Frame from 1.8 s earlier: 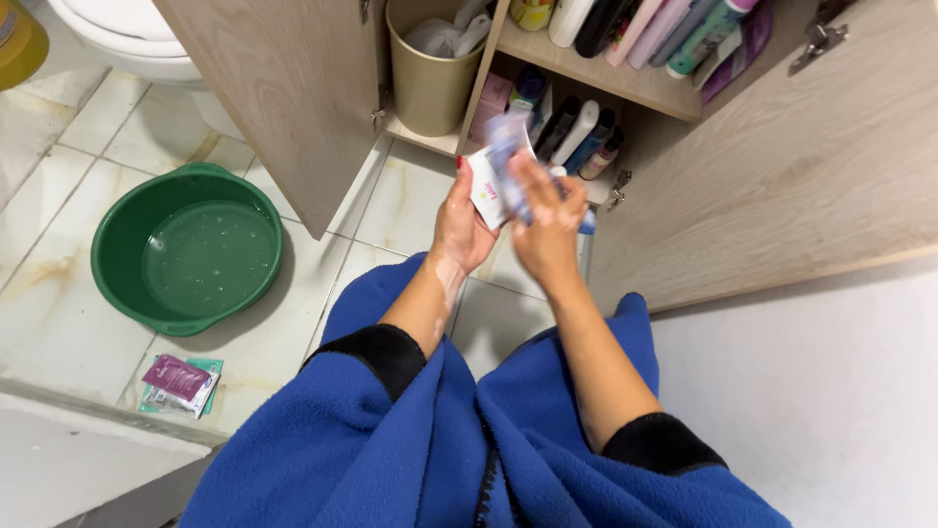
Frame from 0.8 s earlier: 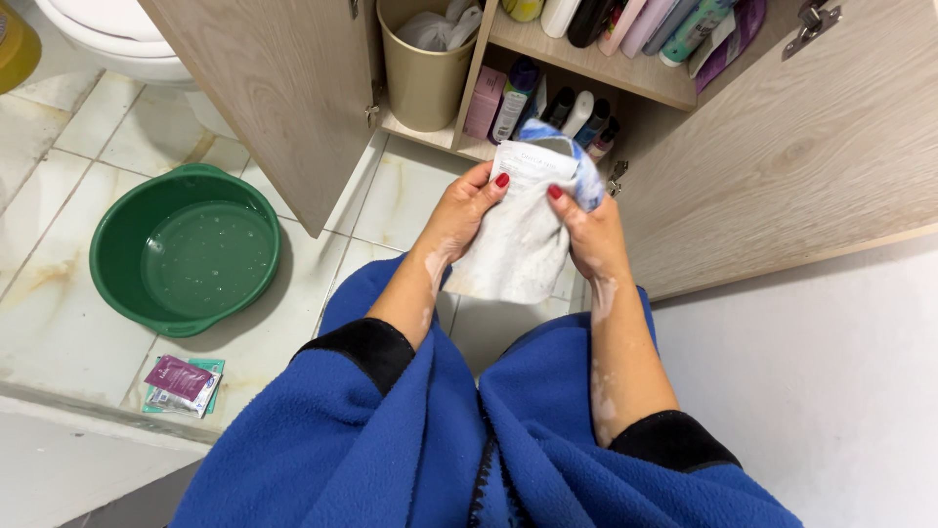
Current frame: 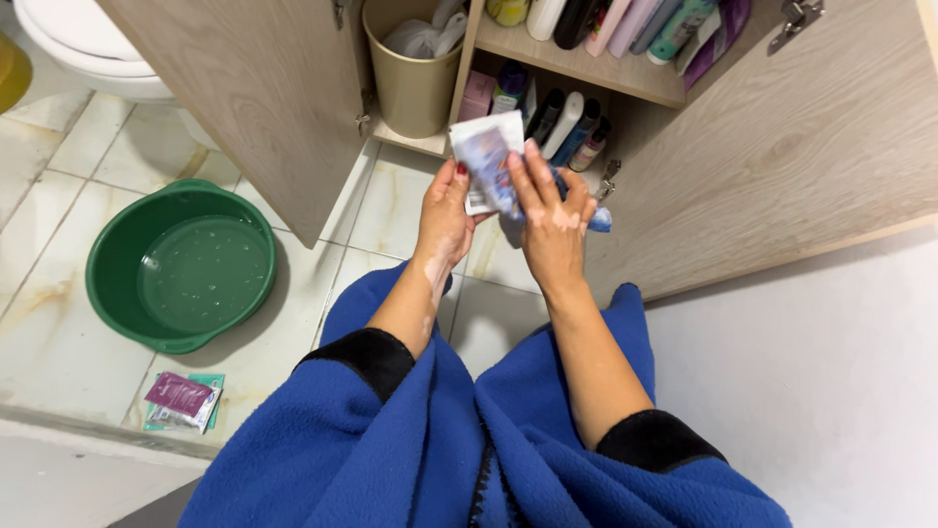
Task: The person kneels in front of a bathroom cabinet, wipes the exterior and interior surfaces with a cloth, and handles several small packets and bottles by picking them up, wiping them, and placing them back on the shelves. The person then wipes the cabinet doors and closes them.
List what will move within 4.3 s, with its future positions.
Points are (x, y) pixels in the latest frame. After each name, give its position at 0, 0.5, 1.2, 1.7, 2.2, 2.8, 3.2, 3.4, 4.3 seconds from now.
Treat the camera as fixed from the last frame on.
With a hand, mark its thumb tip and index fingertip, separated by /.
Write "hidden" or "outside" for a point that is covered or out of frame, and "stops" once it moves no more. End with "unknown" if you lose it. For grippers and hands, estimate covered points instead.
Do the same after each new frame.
white and blue cleaning cloth: (510, 179) (512, 251) (542, 220) (545, 211) (537, 209) (534, 210) (532, 210) (533, 208) (505, 165)
white sachet: (478, 161) (514, 182) (613, 153) (699, 59) (709, 45) (697, 44) (701, 44) (703, 37) (710, 34)
left hand: (461, 171)/(475, 154) (477, 171)/(497, 158) (524, 179)/(532, 164) (539, 185)/(544, 173) (534, 187)/(542, 180) (532, 191)/(539, 183) (530, 191)/(540, 183) (531, 188)/(540, 182) (489, 157)/(486, 130)
right hand: (536, 205)/(513, 157) (509, 220)/(534, 173) (614, 176)/(611, 175) (685, 90)/(675, 90) (693, 71)/(691, 69) (676, 81)/(681, 75) (675, 82)/(692, 75) (664, 86)/(682, 66) (551, 119)/(553, 93)

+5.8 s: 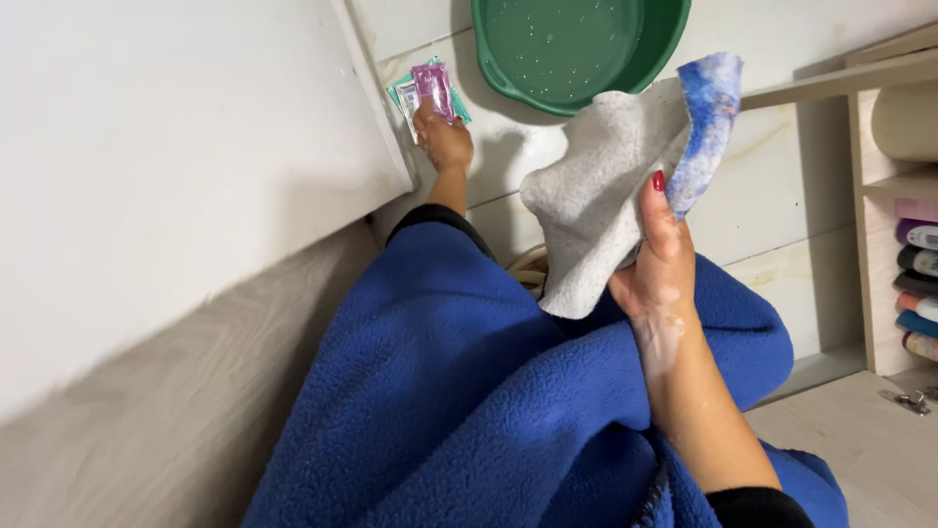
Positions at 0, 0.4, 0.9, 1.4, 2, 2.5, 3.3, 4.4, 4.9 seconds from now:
white and blue cleaning cloth: (623, 176) (639, 139) (654, 142) (864, 283) outside outside outside outside outside
purple sachet: (432, 91) (432, 91) (428, 67) (630, 127) hidden hidden hidden outside (918, 375)
left hand: (457, 121)/(427, 100) (440, 98)/(401, 80) (442, 89)/(433, 87) (667, 191)/(692, 176) outside outside outside outside outside
right hand: (658, 181)/(628, 159) (664, 149)/(641, 135) (675, 160)/(659, 136) (884, 342)/(853, 267) outside outside outside outside outside

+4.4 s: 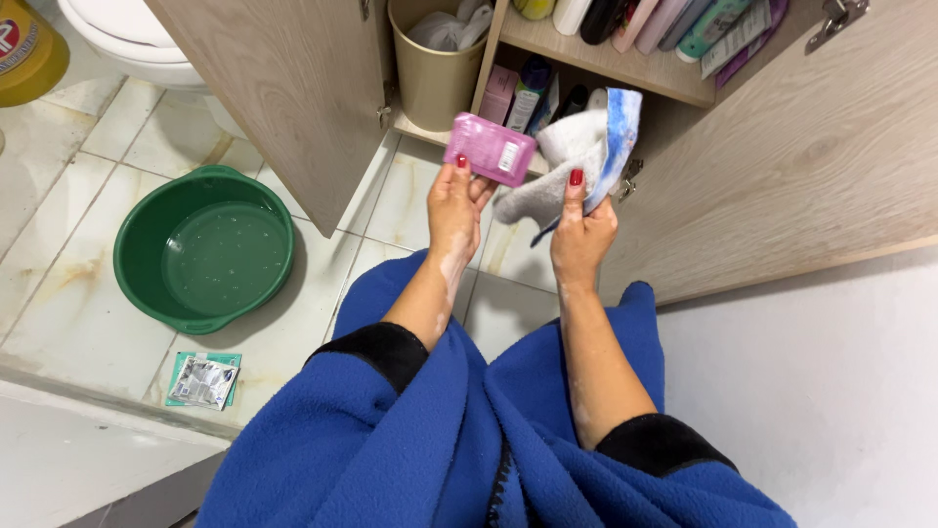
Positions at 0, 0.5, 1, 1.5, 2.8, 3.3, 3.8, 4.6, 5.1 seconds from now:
white and blue cleaning cloth: (583, 158) (502, 172) (538, 212) (545, 192) (582, 145) (579, 136) (576, 129) (405, 196) (306, 270)
purple sachet: (490, 148) (504, 163) (518, 177) (563, 197) (737, 34) (729, 31) (752, 28) (691, 70) hidden
left hand: (461, 163)/(474, 148) (501, 187)/(504, 173) (486, 175)/(501, 167) (537, 180)/(543, 188) (585, 154)/(586, 131) (577, 157)/(580, 137) (566, 146)/(576, 120) (318, 202)/(293, 128) (228, 256)/(190, 213)
right hand: (576, 179)/(567, 185) (500, 202)/(516, 162) (563, 177)/(548, 172) (584, 184)/(589, 170) (728, 54)/(730, 46) (691, 65)/(713, 56) (703, 61)/(725, 48) (481, 191)/(486, 174) (379, 257)/(408, 163)

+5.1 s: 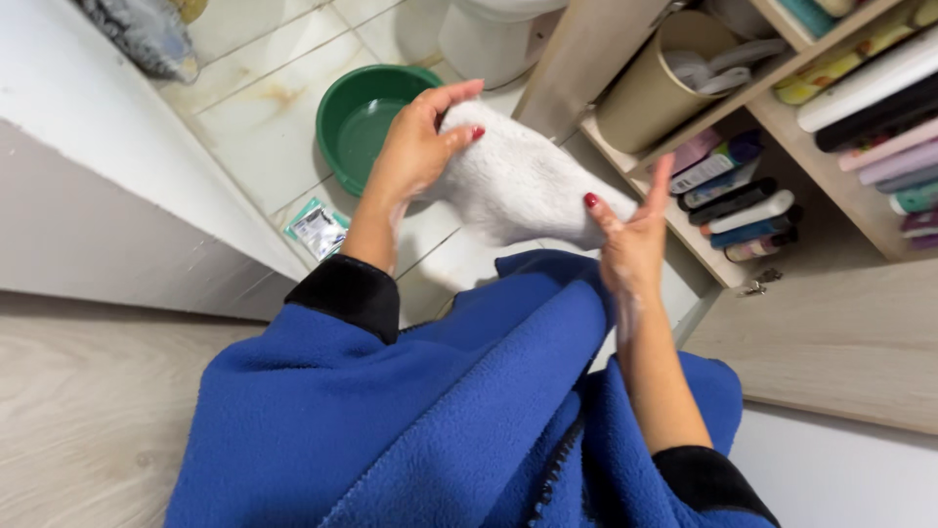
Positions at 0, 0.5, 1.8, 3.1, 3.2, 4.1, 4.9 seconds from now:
white and blue cleaning cloth: (520, 179) (495, 165) (418, 137) (533, 116) (584, 116) (777, 224) (743, 220)
gold, pink and silver sachet: (319, 230) (319, 230) (305, 205) (439, 119) (498, 111) (755, 193) (756, 184)
left hand: (480, 130)/(481, 80) (391, 139)/(393, 139) (340, 220)/(311, 200) (392, 126)/(416, 98) (439, 107)/(479, 81) (714, 175)/(758, 185) (707, 173)/(734, 187)
right hand: (584, 206)/(653, 148) (571, 191)/(580, 176) (434, 137)/(433, 116) (551, 124)/(566, 99) (597, 131)/(622, 101) (746, 260)/(766, 205) (730, 229)/(775, 197)

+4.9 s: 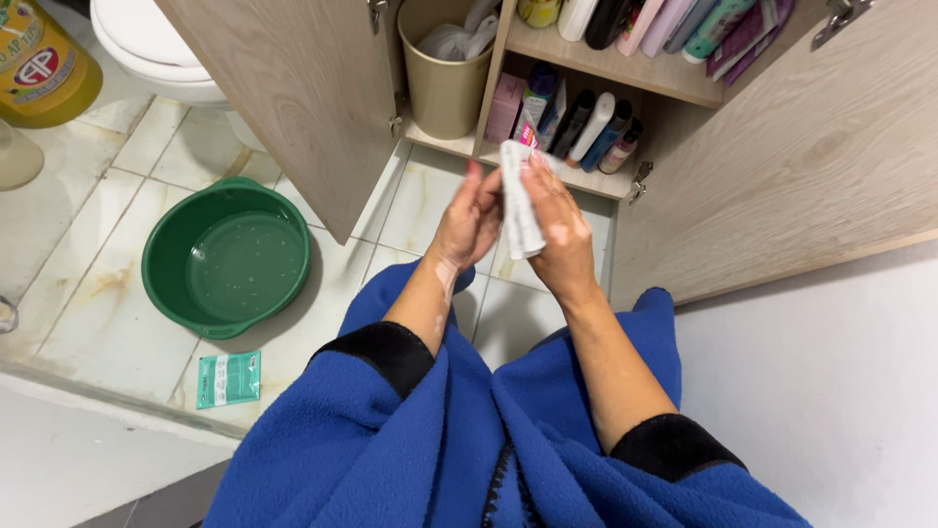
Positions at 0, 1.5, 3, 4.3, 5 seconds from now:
white and blue cleaning cloth: (525, 198) (547, 179) (573, 180) (558, 200) (575, 204)
gold, pink and silver sachet: (523, 150) (507, 191) hidden (631, 171) (748, 50)
left hand: (471, 170)/(516, 158) (469, 165)/(513, 143) (563, 226)/(571, 202) (533, 182)/(555, 174) (555, 186)/(576, 189)
right hand: (523, 210)/(531, 164) (550, 200)/(552, 154) (615, 182)/(582, 207) (648, 180)/(656, 160) (734, 71)/(753, 57)

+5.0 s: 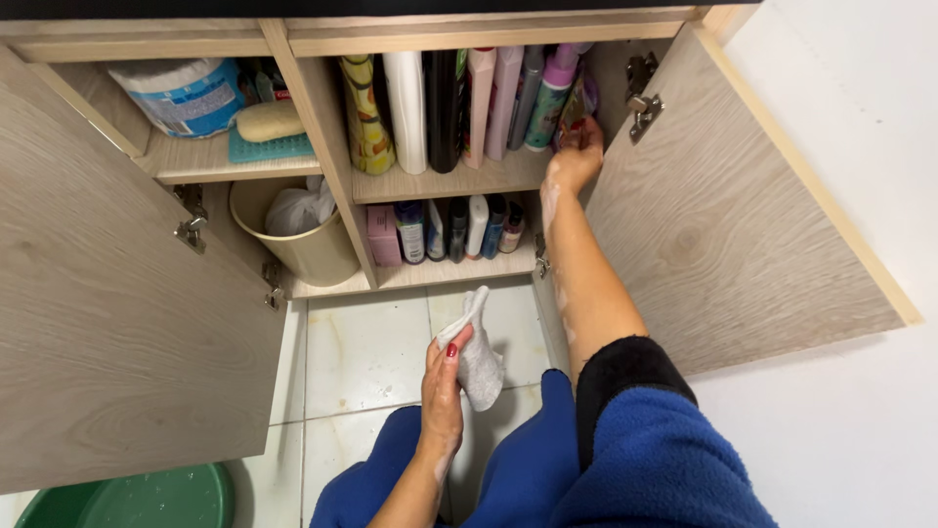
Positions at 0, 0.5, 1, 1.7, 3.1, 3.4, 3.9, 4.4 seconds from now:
white and blue cleaning cloth: (476, 352) (478, 358) (478, 363) (470, 362) (216, 508) outside outside outside
left hand: (446, 348)/(472, 328) (451, 348)/(477, 332) (454, 353)/(479, 338) (452, 353)/(473, 337) outside/(123, 512) outside outside outside
right hand: (573, 133)/(585, 115) (566, 145)/(564, 138) (559, 138)/(565, 135) (558, 137)/(556, 127) outside/(208, 473) outside outside outside

